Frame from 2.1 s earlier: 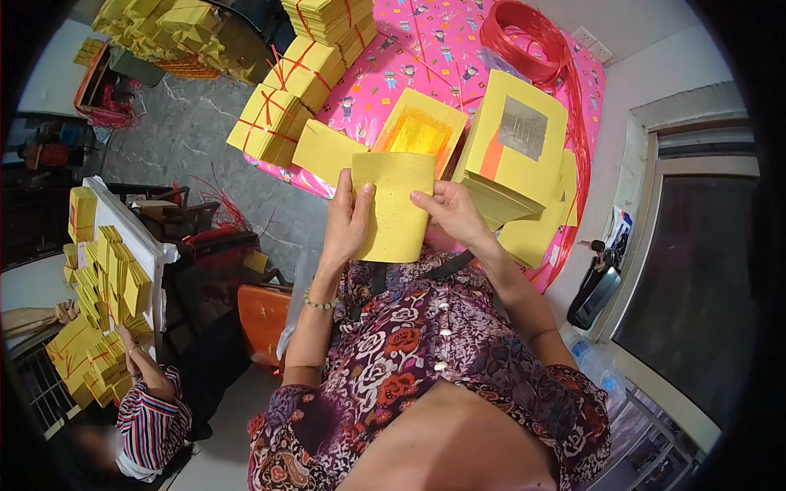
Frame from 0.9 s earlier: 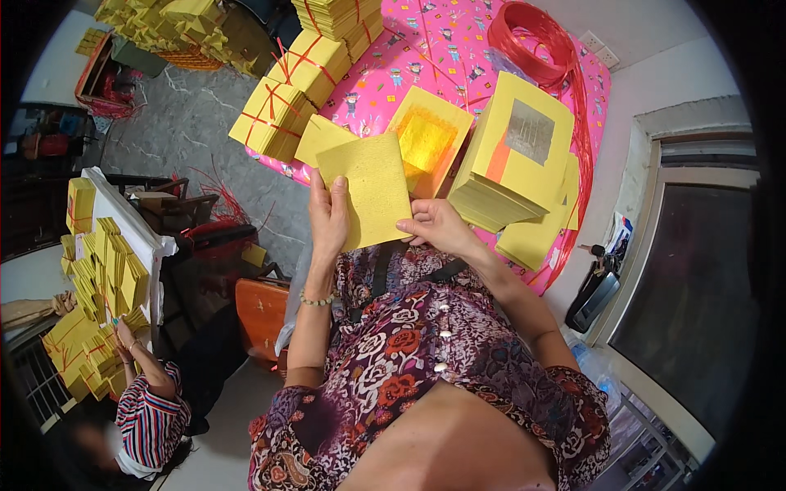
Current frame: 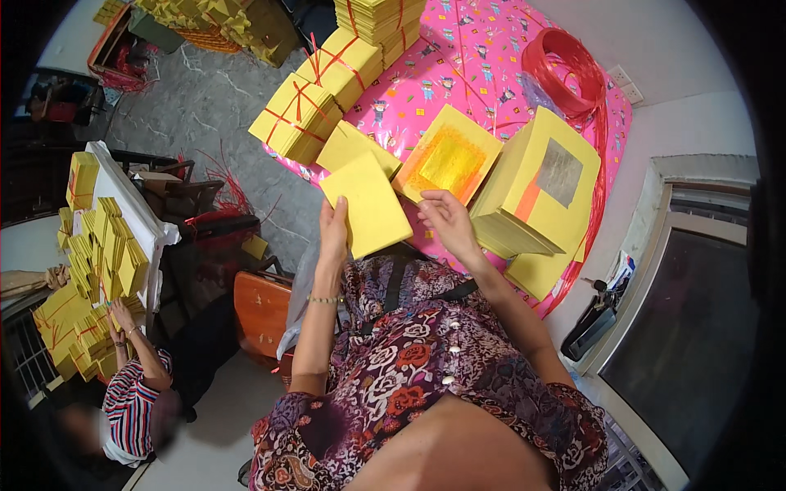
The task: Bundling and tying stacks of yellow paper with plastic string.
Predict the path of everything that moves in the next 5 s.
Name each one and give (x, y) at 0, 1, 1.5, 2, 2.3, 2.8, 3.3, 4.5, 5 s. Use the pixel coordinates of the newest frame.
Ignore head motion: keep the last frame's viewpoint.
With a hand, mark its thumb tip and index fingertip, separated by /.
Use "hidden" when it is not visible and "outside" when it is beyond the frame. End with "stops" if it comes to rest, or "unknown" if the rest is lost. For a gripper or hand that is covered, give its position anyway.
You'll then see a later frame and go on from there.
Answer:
yellow joss paper sheaf: (366, 205) (359, 161) (361, 163) stops
left hand: (345, 197)/(346, 187) (340, 157)/(323, 160) (339, 164)/(313, 166) (377, 169)/(375, 146) (378, 168)/(377, 145) (367, 174)/(361, 150) (379, 191)/(385, 186) (396, 195)/(399, 195) (398, 198)/(399, 197)
right hand: (422, 206)/(420, 199) (448, 217)/(452, 208) (438, 221)/(446, 205) (439, 218)/(445, 212) (444, 211)/(448, 211) stops

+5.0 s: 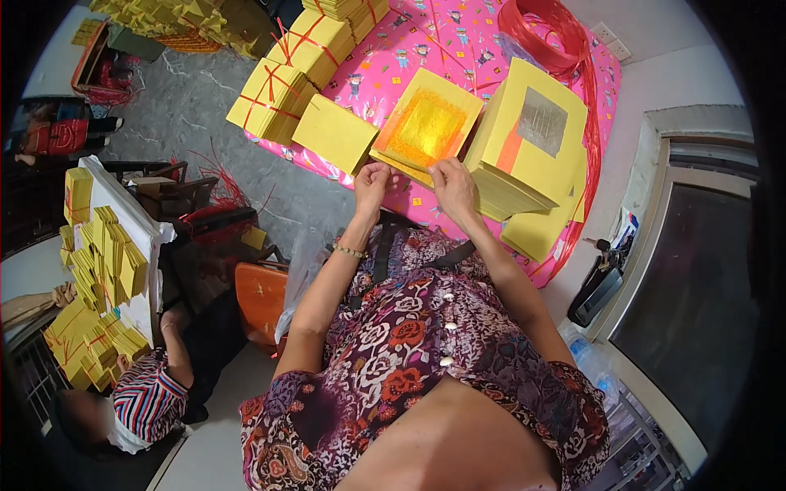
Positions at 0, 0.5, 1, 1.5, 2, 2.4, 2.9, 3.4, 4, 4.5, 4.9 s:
yellow joss paper sheaf: (429, 123) (428, 124) (429, 119) (395, 125) (416, 181) (400, 180) (424, 161) (439, 176) (427, 173) (434, 177) (433, 180)
left hand: (385, 166)/(387, 166) (385, 166)/(387, 166) (406, 145)/(406, 149) (363, 154)/(369, 149) (369, 195)/(381, 184) (383, 186)/(394, 183) (388, 164)/(405, 170) (417, 175)/(419, 168) (411, 157)/(413, 144) (420, 169)/(415, 146) (417, 170)/(414, 148)
right hand: (433, 170)/(437, 172) (434, 169)/(437, 172) (431, 171)/(436, 170) (451, 163)/(457, 143) (429, 183)/(437, 150) (434, 188)/(424, 144) (423, 198)/(435, 160) (441, 190)/(442, 167) (436, 177)/(430, 157) (432, 188)/(436, 161) (429, 192)/(431, 168)

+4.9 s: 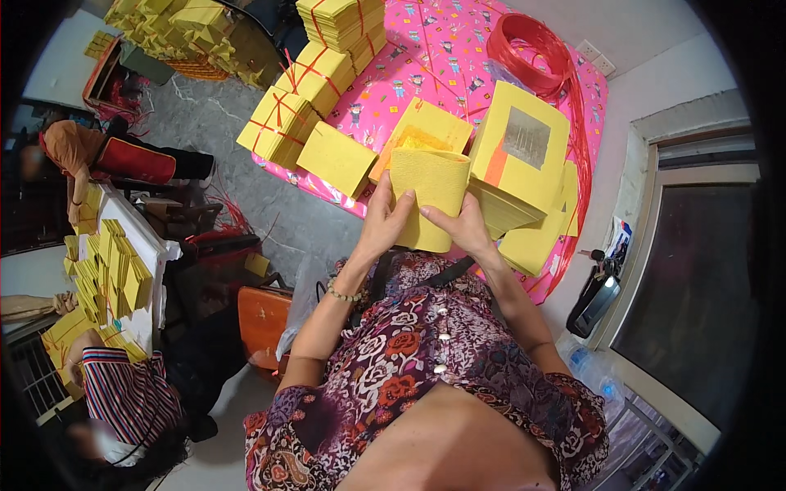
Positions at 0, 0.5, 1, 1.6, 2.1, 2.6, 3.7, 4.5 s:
yellow joss paper sheaf: (427, 199) (422, 195) (420, 193) (420, 194) (421, 195) (423, 198) (402, 214) (399, 204)
right hand: (424, 210)/(426, 188) (427, 197)/(428, 177) (431, 184)/(427, 175) (433, 186)/(427, 176) (432, 191)/(430, 175) (436, 192)/(433, 173) (422, 203)/(412, 201) (415, 219)/(410, 220)

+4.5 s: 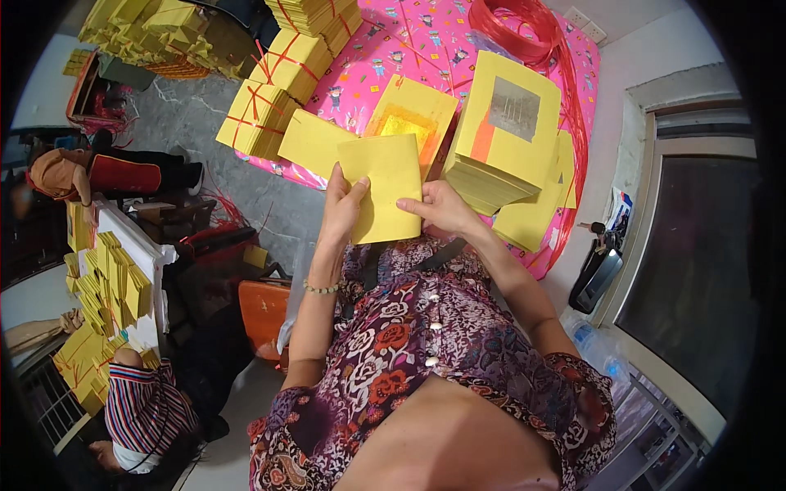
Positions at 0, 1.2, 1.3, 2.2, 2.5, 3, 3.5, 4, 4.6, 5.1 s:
yellow joss paper sheaf: (382, 188) (375, 210) (370, 210) (314, 147) stops
left hand: (367, 177)/(361, 156) (365, 203)/(356, 174) (361, 204)/(351, 177) (306, 151)/(302, 142) (310, 148)/(304, 143) (310, 151)/(306, 144) (333, 148)/(325, 123) (353, 143)/(338, 119) (334, 155)/(322, 140) (378, 173)/(382, 168)
right hand: (399, 202)/(395, 204) (399, 174)/(400, 183) (396, 171)/(394, 181) (396, 179)/(396, 174) (410, 185)/(412, 174) (414, 188)/(413, 176) (408, 193)/(412, 173) (411, 191)/(413, 173) (413, 179)/(417, 179) (415, 175)/(419, 178)

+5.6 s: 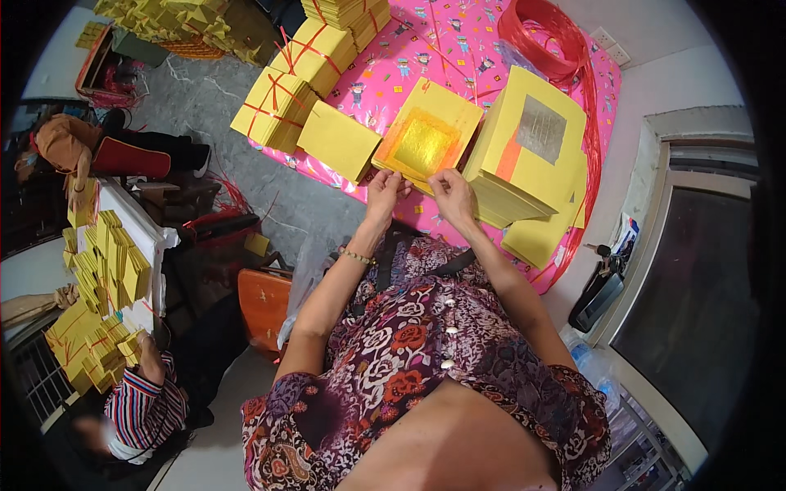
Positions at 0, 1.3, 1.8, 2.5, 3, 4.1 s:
yellow joss paper sheaf: (429, 134) (428, 132) (418, 136) (424, 169) (420, 172) (431, 183)
left hand: (397, 171)/(401, 170) (406, 173)/(418, 157) (390, 157)/(396, 142) (400, 176)/(390, 156) (404, 173)/(401, 144) (417, 177)/(408, 152)
right hand: (432, 180)/(436, 182) (435, 177)/(437, 176) (433, 173)/(461, 143) (432, 185)/(434, 151) (434, 175)/(429, 153) (435, 187)/(440, 158)

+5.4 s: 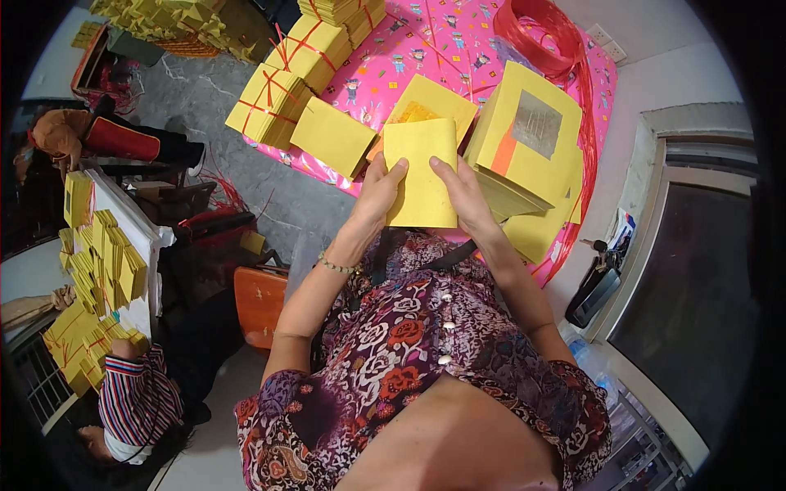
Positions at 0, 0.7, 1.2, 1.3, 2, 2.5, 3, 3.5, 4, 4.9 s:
yellow joss paper sheaf: (420, 173) (411, 195) (391, 202) (387, 203) (352, 203) (340, 200) (341, 184) (328, 135) (333, 137) (334, 139)
left hand: (407, 159)/(409, 147) (394, 181)/(390, 157) (375, 189)/(370, 163) (371, 191)/(367, 165) (337, 197)/(332, 180) (318, 197)/(312, 181) (324, 182)/(319, 167) (316, 137)/(311, 135) (322, 138)/(317, 139) (320, 147)/(303, 154)
right hand: (434, 160)/(428, 151) (433, 163)/(424, 160) (417, 187)/(407, 187) (412, 190)/(403, 189) (381, 215)/(377, 215) (379, 204)/(377, 207) (373, 183)/(371, 186) (364, 136)/(372, 127) (382, 140)/(386, 132) (422, 193)/(427, 176)

